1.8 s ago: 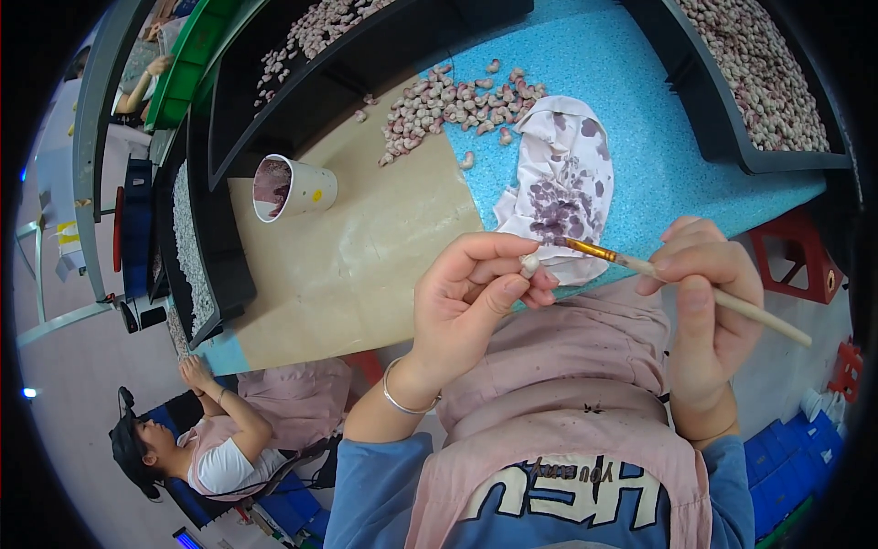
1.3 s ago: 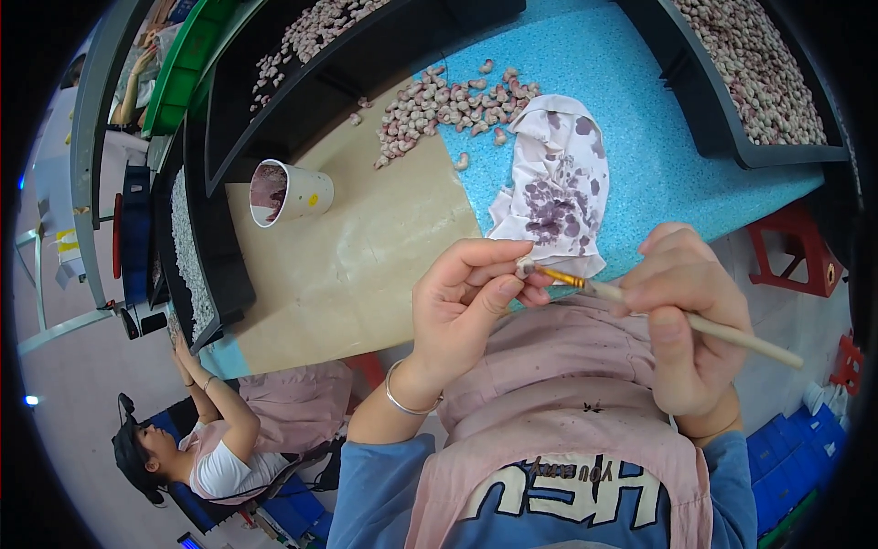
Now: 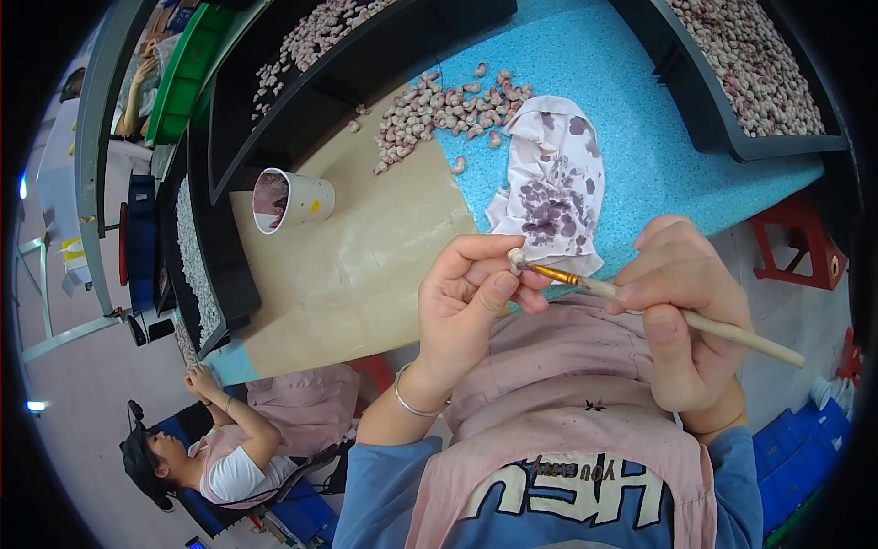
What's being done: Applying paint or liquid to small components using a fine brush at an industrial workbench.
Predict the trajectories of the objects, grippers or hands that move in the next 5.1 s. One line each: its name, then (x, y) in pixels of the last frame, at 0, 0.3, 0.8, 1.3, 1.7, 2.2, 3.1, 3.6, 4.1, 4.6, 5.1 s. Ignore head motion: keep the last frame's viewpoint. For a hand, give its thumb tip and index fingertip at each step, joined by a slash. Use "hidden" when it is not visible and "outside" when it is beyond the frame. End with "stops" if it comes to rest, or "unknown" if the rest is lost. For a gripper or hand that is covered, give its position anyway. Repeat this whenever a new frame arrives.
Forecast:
wooden-handled paintbrush: (663, 309) (683, 282) (684, 265) (681, 247) (683, 250) (664, 276) (660, 308) (655, 317) (674, 287) (677, 252) (682, 248)
small garlic-shaped piece: (458, 165) (458, 165) (458, 165) (474, 174) (487, 181) (518, 251) (518, 254) (513, 251) (496, 229) hidden hidden
left hand: (507, 277)/(513, 239) (504, 276)/(512, 238) (308, 63)/(317, 38) (454, 176)/(458, 164) (487, 185)/(490, 178) (498, 240)/(508, 205) (497, 245)/(484, 204) (490, 238)/(499, 208) (477, 218)/(491, 198) (472, 139)/(479, 135) (493, 144)/(495, 134)
right hand: (650, 314)/(633, 301) (652, 280)/(646, 271) (692, 261)/(670, 256) (689, 240)/(665, 242) (689, 242)/(666, 240) (652, 274)/(633, 269) (638, 301)/(630, 294) (614, 316)/(616, 302) (657, 292)/(644, 283) (682, 250)/(663, 246) (688, 243)/(669, 240)

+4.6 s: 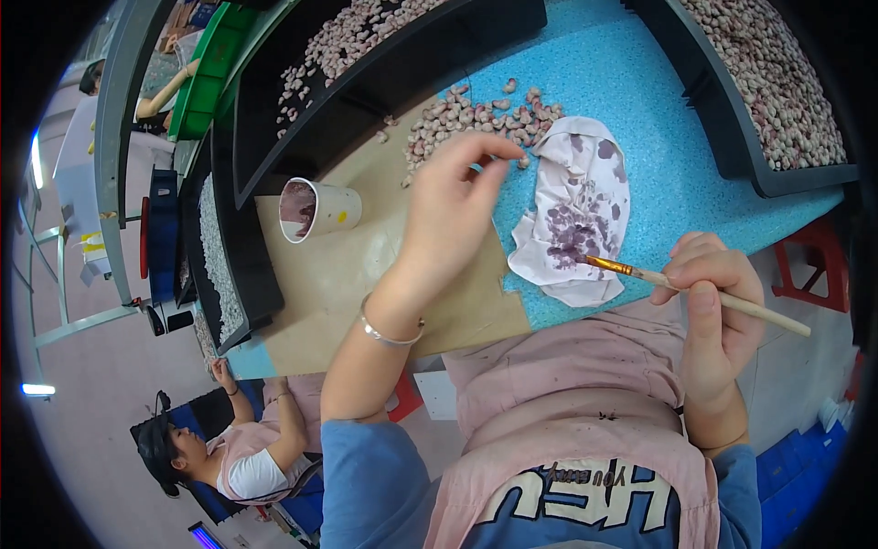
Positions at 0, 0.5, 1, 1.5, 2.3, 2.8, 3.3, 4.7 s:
wooden-handled paintbrush: (693, 290) (698, 286) (685, 307) (695, 304) (682, 330) (698, 305) (713, 292) (701, 306)
small garlic-shaped piece: (523, 161) (528, 157) (557, 271) (554, 270) (558, 269) (550, 267) hidden hidden
left hand: (500, 159)/(507, 155) (521, 164)/(522, 154) (534, 260)/(557, 241) (530, 262)/(549, 257) (524, 249)/(555, 250) (518, 248)/(548, 252) (374, 114)/(395, 100) (533, 268)/(552, 237)
right hand: (698, 288)/(680, 283) (704, 281)/(686, 276) (683, 305)/(666, 292) (691, 302)/(675, 293) (680, 342)/(660, 319) (697, 303)/(678, 291) (726, 292)/(703, 281) (718, 304)/(695, 291)

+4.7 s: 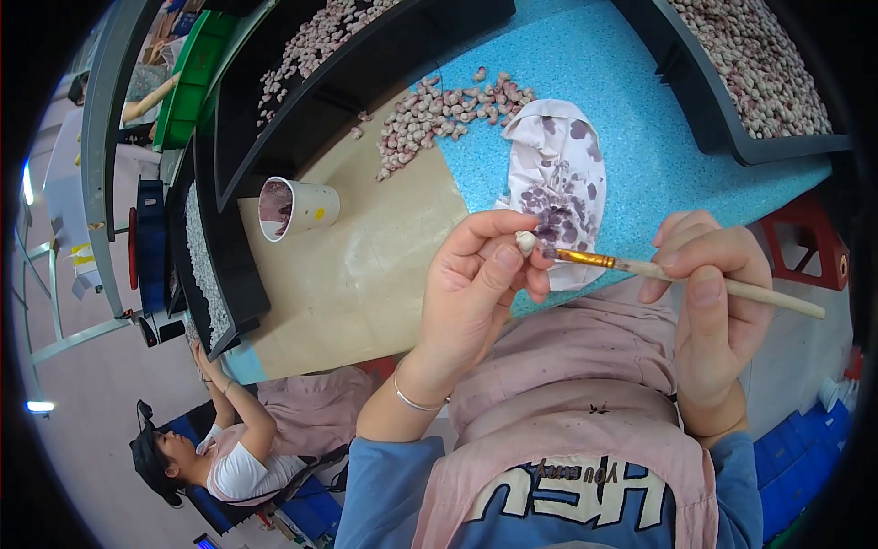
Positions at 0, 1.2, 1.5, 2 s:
wooden-handled paintbrush: (685, 277) (682, 284) (670, 299) (680, 286)
right hand: (703, 273)/(677, 262) (662, 303)/(647, 287) (662, 303)/(647, 283) (666, 287)/(648, 273)

